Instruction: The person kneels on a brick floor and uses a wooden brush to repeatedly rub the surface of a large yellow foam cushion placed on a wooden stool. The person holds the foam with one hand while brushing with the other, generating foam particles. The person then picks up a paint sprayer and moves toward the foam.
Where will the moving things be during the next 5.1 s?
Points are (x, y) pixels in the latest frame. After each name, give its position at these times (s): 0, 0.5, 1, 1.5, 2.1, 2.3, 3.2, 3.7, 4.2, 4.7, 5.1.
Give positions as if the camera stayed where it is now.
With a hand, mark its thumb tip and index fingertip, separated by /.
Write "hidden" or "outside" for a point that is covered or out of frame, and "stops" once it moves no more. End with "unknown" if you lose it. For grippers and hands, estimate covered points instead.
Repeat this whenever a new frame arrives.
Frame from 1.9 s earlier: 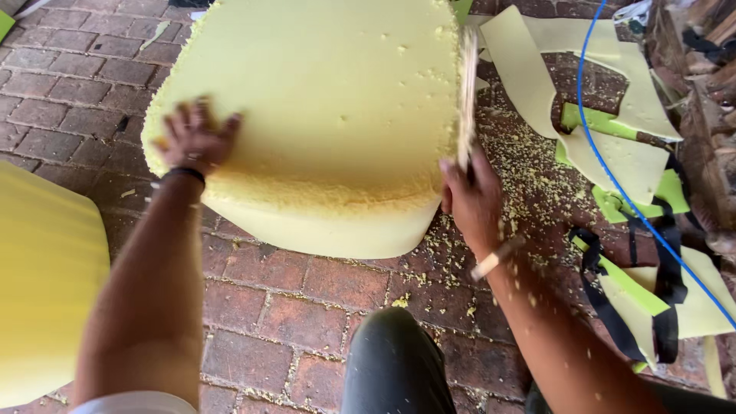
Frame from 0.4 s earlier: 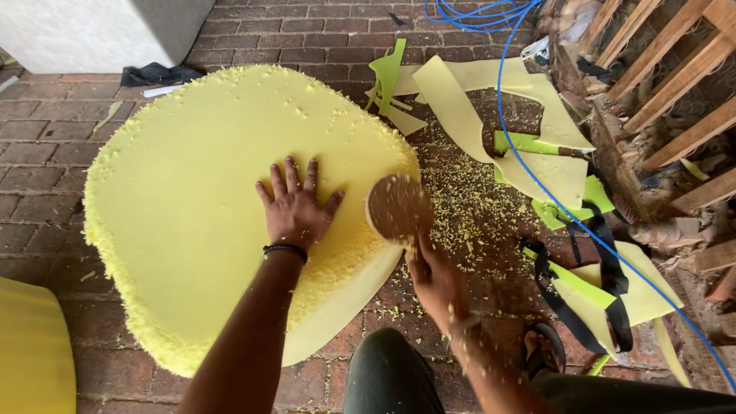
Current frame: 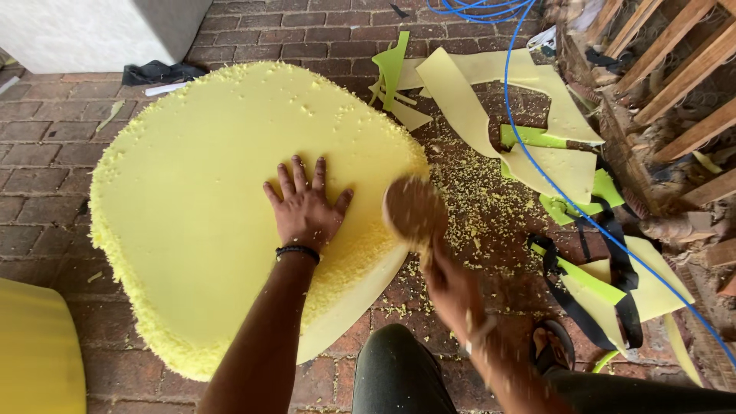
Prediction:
wooden paddle brush: (416, 219) (420, 204) (420, 223) (433, 201) (428, 172) (412, 232) (404, 130) (427, 211) (406, 130) (421, 159) (425, 159)
right hand: (428, 240)/(427, 218) (426, 234)/(430, 216) (421, 244)/(421, 243) (437, 232)/(435, 225) (432, 204)/(431, 217) (412, 274)/(418, 254) (426, 159)/(424, 152) (435, 244)/(435, 232) (425, 156)/(430, 162) (425, 196)/(424, 198) (434, 193)/(436, 201)

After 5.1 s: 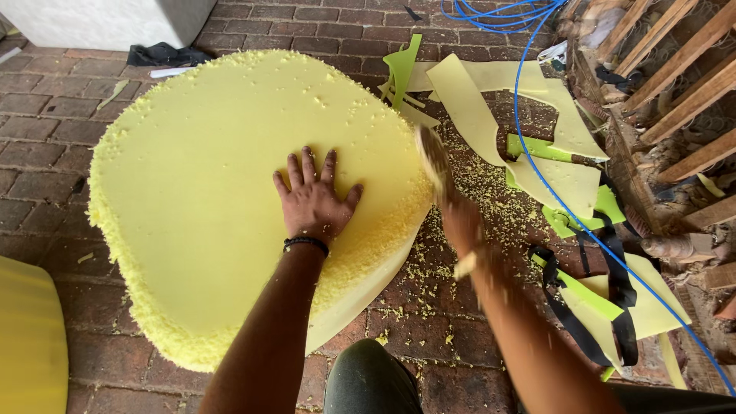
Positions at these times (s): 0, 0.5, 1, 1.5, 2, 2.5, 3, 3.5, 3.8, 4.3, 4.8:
wooden paddle brush: (434, 163) (425, 140) (437, 167) (435, 240) (459, 210) (432, 175) (432, 176) (418, 184) (444, 136) (450, 145) (431, 170)
yellow foam-covered wooden stool: (259, 204) (259, 204) (259, 204) (259, 204) (278, 196) (284, 180) stops
left hand: (360, 186)/(329, 149) (357, 186)/(326, 149) (360, 188)/(329, 151) (338, 294)/(336, 220) (338, 291)/(342, 221) (352, 212)/(325, 168) stops
right hand: (440, 198)/(440, 206) (440, 175)/(440, 184) (434, 205)/(435, 207) (427, 287)/(441, 266) (450, 251)/(465, 228) (432, 217)/(442, 196) (433, 221)/(437, 206) (423, 227)/(435, 200) (437, 181)/(440, 164) (438, 180)/(440, 184) (424, 217)/(428, 201)

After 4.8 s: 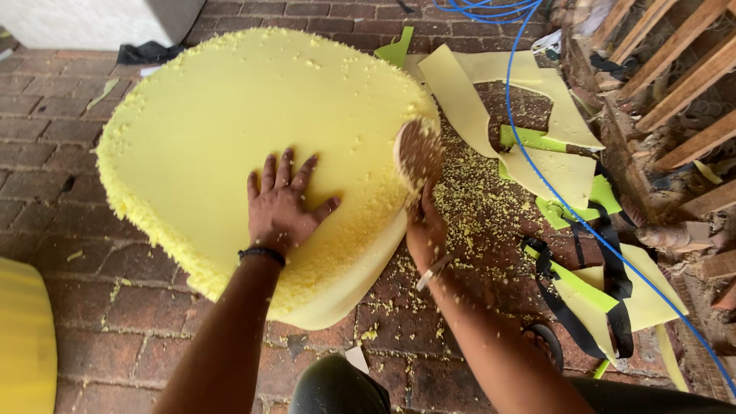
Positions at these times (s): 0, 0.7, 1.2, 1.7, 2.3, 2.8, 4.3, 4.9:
wooden paddle brush: (419, 161) (386, 156) (449, 213) (445, 234) (438, 249) (442, 244) (351, 266) (389, 97)
yellow foam-covered wooden stool: (268, 175) (273, 184) (298, 164) (298, 164) (298, 164) (315, 153) (326, 134) (324, 144)
left hand: (334, 201)/(311, 157) (237, 227)/(181, 214) (405, 190)/(375, 145) (411, 183)/(385, 138) (407, 185)/(382, 142) (382, 303)/(393, 233) (328, 161)/(306, 121) (213, 144)/(166, 157)
right hand: (412, 209)/(416, 193) (384, 202)/(404, 172) (463, 245)/(456, 247) (444, 266)/(446, 248) (436, 283)/(441, 265) (440, 284)/(443, 271) (364, 303)/(373, 275) (397, 153)/(408, 110)

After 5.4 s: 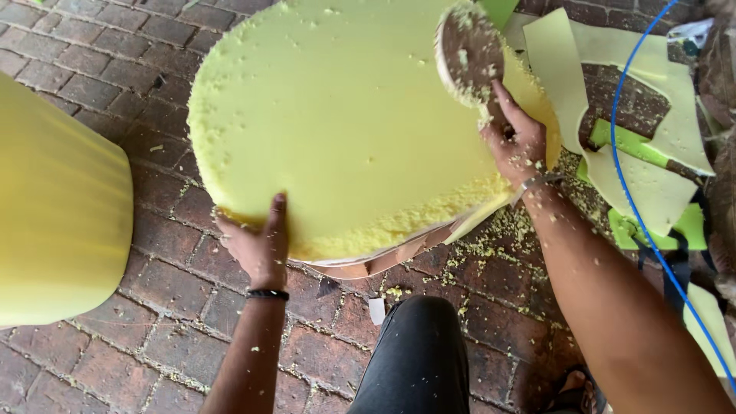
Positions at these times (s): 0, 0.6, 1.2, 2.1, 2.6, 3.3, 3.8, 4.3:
wooden paddle brush: (473, 63) (523, 174) (467, 197) (395, 226) (464, 177) (445, 187) (502, 191) (604, 217)
yellow foam-covered wooden stool: (362, 132) (359, 121) (359, 121) (359, 121) (359, 121) (359, 121) (359, 121) (408, 121)
left hand: (285, 195)/(213, 206) (355, 134)/(319, 92) (353, 129)/(323, 91) (342, 128)/(315, 93) (336, 127)/(316, 94) (335, 129)/(316, 96) (340, 205)/(328, 134) (456, 232)/(444, 160)
right hand: (484, 128)/(497, 82) (505, 207)/(519, 189) (451, 238)/(473, 218) (392, 272)/(411, 241) (445, 234)/(455, 215) (436, 238)/(445, 222) (487, 243)/(518, 212) (566, 255)/(590, 228)

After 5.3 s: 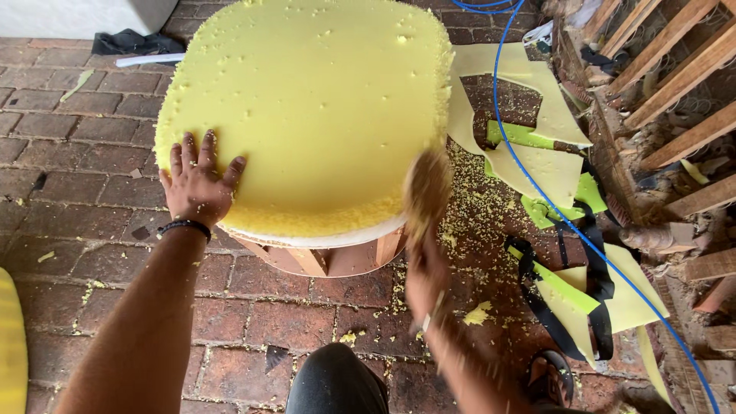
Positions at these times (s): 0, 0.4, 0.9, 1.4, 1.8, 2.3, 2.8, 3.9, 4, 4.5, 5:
wooden paddle brush: (427, 201) (444, 171) (485, 194) (487, 211) (452, 173) (302, 206) (376, 256) (399, 273) (415, 261) outside hidden
yellow foam-covered wooden stool: (305, 129) (305, 129) (311, 129) (242, 165) (206, 168) (202, 123) stops
left hand: (243, 159)/(208, 129) (243, 155)/(204, 131) (421, 200)/(416, 139) (217, 264)/(212, 214) (168, 250)/(122, 209) (202, 269)/(151, 200) (209, 268)/(161, 203) (215, 298)/(157, 243) (258, 284)/(201, 255) outside outside
right hand: (417, 240)/(426, 215) (442, 201)/(448, 188) (523, 233)/(530, 182) (534, 246)/(521, 200) (495, 224)/(479, 173) (313, 256)/(298, 221) (401, 285)/(377, 254) (465, 268)/(447, 236) (494, 258)/(473, 223) unknown

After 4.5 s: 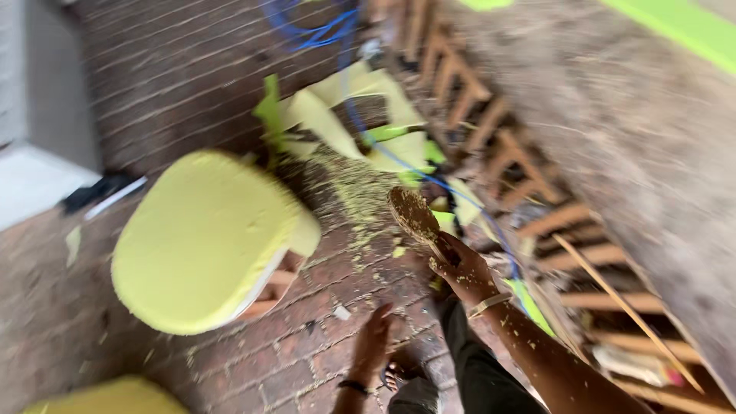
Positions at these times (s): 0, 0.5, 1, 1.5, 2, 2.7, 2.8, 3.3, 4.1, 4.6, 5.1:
wooden paddle brush: (417, 221) (654, 225) (589, 222) stops
blue air hose: (414, 170) (414, 170) (414, 170) (414, 170) (414, 170) outside outside outside outside outside outside
left hand: (393, 319)/(393, 307) (450, 345)/(438, 335) (517, 313)/(493, 293) (577, 351)/(543, 327) outside/(655, 368) outside outside outside outside outside outside
right hand: (436, 263)/(446, 231) (698, 278)/(731, 257) outside outside outside outside outside outside outside outside (424, 384)/(410, 354)

